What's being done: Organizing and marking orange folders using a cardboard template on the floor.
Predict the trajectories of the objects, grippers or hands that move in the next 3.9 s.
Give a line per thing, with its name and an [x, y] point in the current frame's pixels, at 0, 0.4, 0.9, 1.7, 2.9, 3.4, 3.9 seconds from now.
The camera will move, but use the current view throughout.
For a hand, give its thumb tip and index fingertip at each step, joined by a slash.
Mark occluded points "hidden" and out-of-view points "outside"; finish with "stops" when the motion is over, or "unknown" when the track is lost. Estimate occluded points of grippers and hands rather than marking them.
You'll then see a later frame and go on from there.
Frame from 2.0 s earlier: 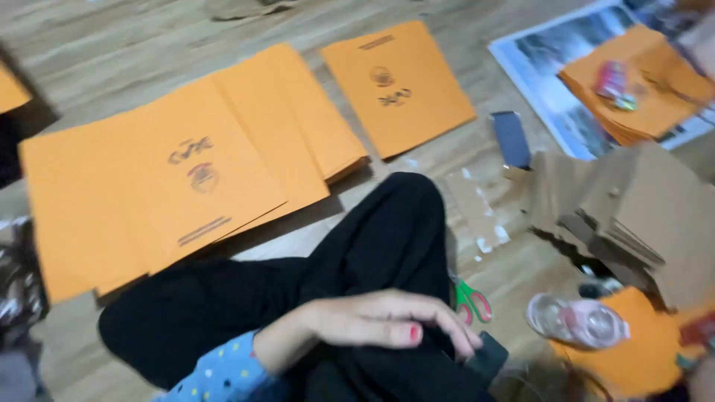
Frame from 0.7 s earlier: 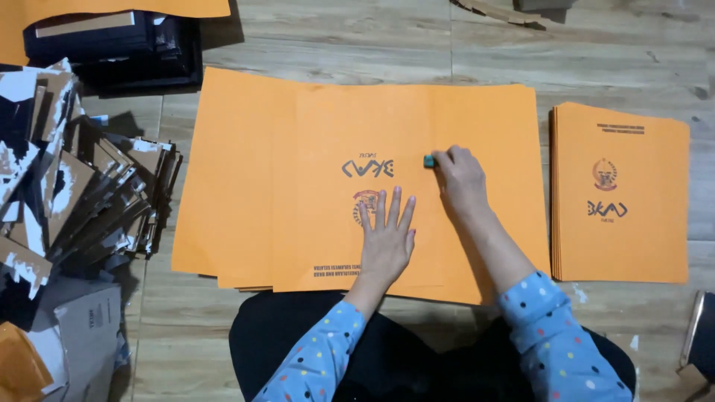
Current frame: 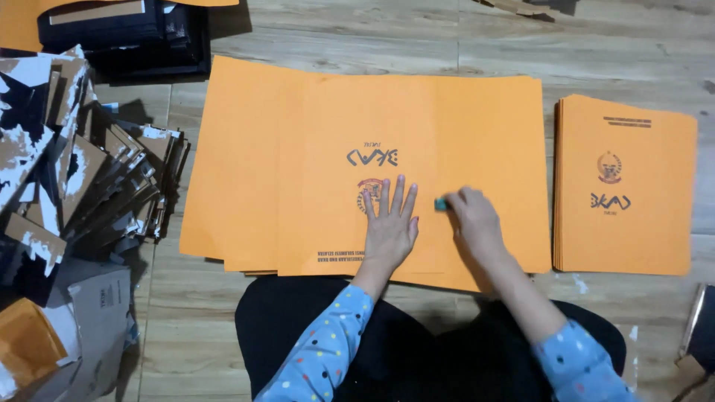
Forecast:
teal lighter: [441, 204] [524, 249] [530, 261] [539, 280] stops
stack of folded orange folders: [623, 186] [623, 186] [623, 186] [623, 186] [637, 181] [689, 160] outside
folded orange printed folder: [363, 176] [356, 187] [361, 196] [382, 186] [376, 173] [383, 178] [396, 198]
left hand: [417, 218]/[416, 185] [411, 268]/[410, 242] [291, 260]/[271, 244] [300, 261]/[297, 251] [301, 251]/[297, 243] [304, 251]/[300, 240] [362, 236]/[337, 202]
right hand: [448, 209]/[447, 201] [517, 270]/[524, 251] [529, 265]/[534, 254] [442, 262]/[440, 247] [579, 172]/[574, 164] unknown

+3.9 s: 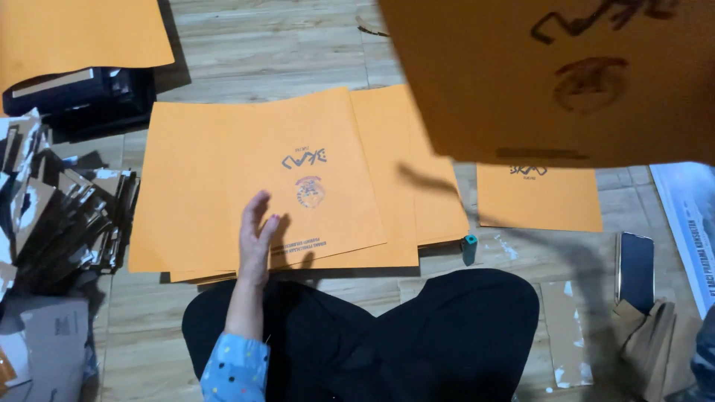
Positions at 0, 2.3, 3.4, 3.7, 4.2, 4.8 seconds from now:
stack of folded orange folders: [570, 56] [327, 204] [316, 160] [340, 192] [333, 167] [549, 75]
folded orange printed folder: [538, 195] [509, 63] hidden hidden hidden hidden
left hand: [279, 215]/[258, 193] [278, 225]/[276, 229] [267, 245]/[262, 227] [263, 202]/[233, 181] [268, 178]/[232, 156] [414, 135]/[400, 100]
right hand: [640, 60]/[677, 24] [524, 80]/[530, 64] [416, 171]/[423, 153] [400, 185]/[418, 165] [394, 190]/[401, 181] [605, 143]/[611, 134]

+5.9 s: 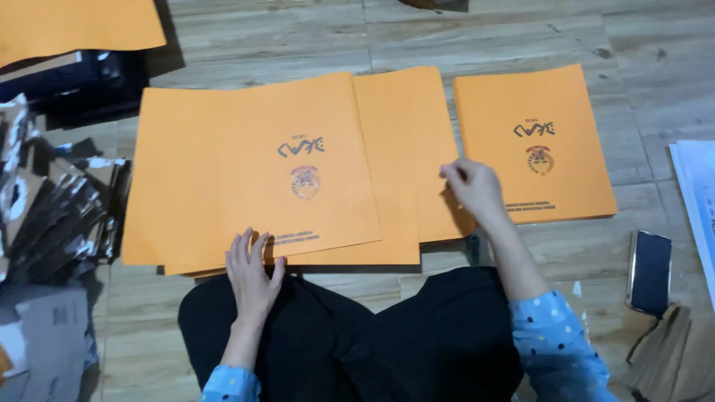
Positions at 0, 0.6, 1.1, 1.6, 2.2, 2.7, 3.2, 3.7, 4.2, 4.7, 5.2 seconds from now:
folded orange printed folder: [296, 168] [297, 163] [401, 126] [466, 85] [544, 131] [543, 155] stops
large orange folder sheet: [184, 176] [184, 176] [184, 176] [184, 176] [184, 176] [278, 174] [309, 177] [290, 175] [299, 172] [296, 165] [265, 173]
left hand: [279, 257]/[265, 236] [248, 261]/[234, 245] [248, 258]/[234, 242] [248, 258]/[237, 241] [290, 267]/[283, 240] [292, 255]/[297, 248] [328, 263]/[323, 246] [211, 235]/[229, 229] [197, 264]/[167, 261] [168, 261]/[143, 273] [122, 271]/[104, 276]
right hand: [449, 167]/[449, 173] [373, 223]/[376, 222] [487, 200]/[488, 191] [516, 194]/[521, 190] [611, 214]/[608, 206] [615, 199]/[625, 202] [410, 229]/[424, 218] [274, 275]/[259, 264] [382, 237]/[397, 217] [394, 235]/[401, 232] [366, 237]/[371, 235]

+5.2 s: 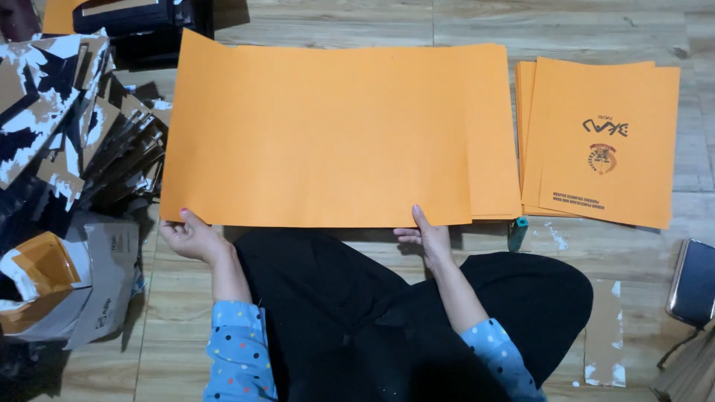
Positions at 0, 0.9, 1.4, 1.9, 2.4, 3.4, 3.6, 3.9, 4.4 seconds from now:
large orange folder sheet: [321, 134] [366, 138] [363, 144] [370, 139] [373, 104] [355, 77] [345, 88] [325, 95] [323, 100]
stack of large orange sheets: [374, 140] [374, 140] [363, 142] [372, 127] [376, 86] [351, 82] [336, 97] [320, 98] [320, 92]
left hand: [188, 204]/[172, 207] [314, 236]/[264, 234] [305, 199]/[297, 220] [303, 157]/[288, 185] [290, 87]/[285, 89] [319, 208]/[324, 231] [321, 195]/[296, 222] [272, 172]/[231, 195] [255, 162]/[224, 165]
right hand: [418, 205]/[421, 206] [490, 205]/[507, 194] [493, 151]/[519, 158] [512, 85]/[519, 97] [538, 38]/[520, 65] [440, 175]/[454, 191] [399, 197]/[413, 216] [340, 206]/[346, 224] [494, 37]/[472, 45]

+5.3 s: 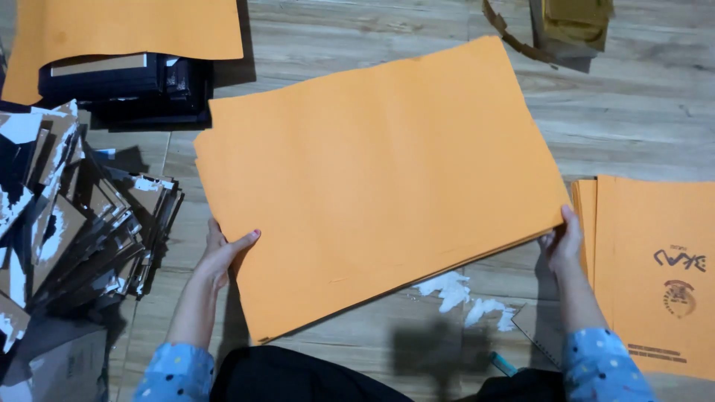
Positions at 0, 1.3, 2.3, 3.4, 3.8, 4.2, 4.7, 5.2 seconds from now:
stack of folded orange folders: [588, 246] [588, 246] [588, 246] [588, 246] [588, 246] [662, 278] [689, 314] [689, 314]
folded orange printed folder: [668, 277] [668, 277] [668, 277] [668, 277] [668, 277] [679, 274] [694, 307] [694, 307]
large orange folder sheet: [380, 184] [409, 185] [404, 196] [394, 224] [412, 243] stops
stack of large orange sheets: [380, 190] [408, 206] [400, 207] [391, 229] [397, 243] [419, 261] stops
left hand: [256, 232]/[230, 214] [292, 280]/[261, 258] [214, 222]/[233, 220] [251, 135]/[251, 131] [247, 156]/[250, 153] [239, 254]/[256, 253] [230, 281]/[226, 273] [328, 324]/[302, 290]
right hand: [563, 207]/[555, 205] [544, 289]/[581, 289] [613, 225]/[599, 235] [542, 133]/[531, 134] [658, 190]/[647, 183] [698, 321]/outside [684, 307]/outside [557, 338]/[597, 339]

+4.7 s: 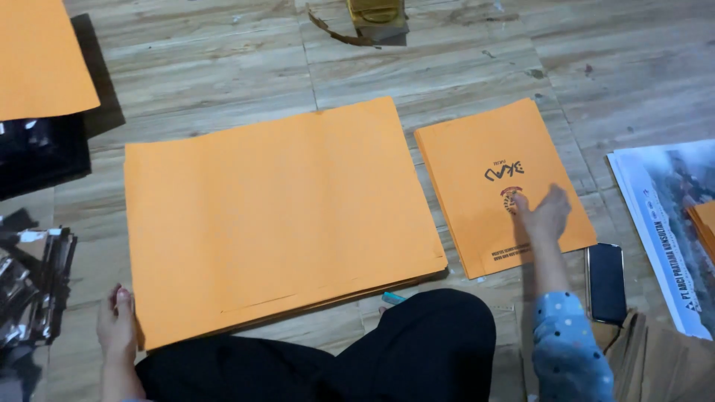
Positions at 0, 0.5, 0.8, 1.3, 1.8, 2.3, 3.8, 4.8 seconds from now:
large orange folder sheet: [279, 214] [279, 214] [279, 214] [275, 215] [235, 225] [329, 188] [272, 203] [268, 210]
left hand: [123, 291]/[124, 288] [215, 299]/[186, 277] [216, 299]/[186, 277] [222, 300]/[193, 278] [214, 313]/[195, 277] [262, 303]/[237, 274] [212, 270]/[196, 251] [213, 294]/[210, 271]
right hand: [512, 198]/[546, 189] [405, 249]/[441, 241] [403, 255]/[448, 256] [352, 256]/[355, 256] [227, 326]/[225, 324] [480, 215]/[486, 207] [301, 253]/[307, 215] [306, 257]/[304, 221]

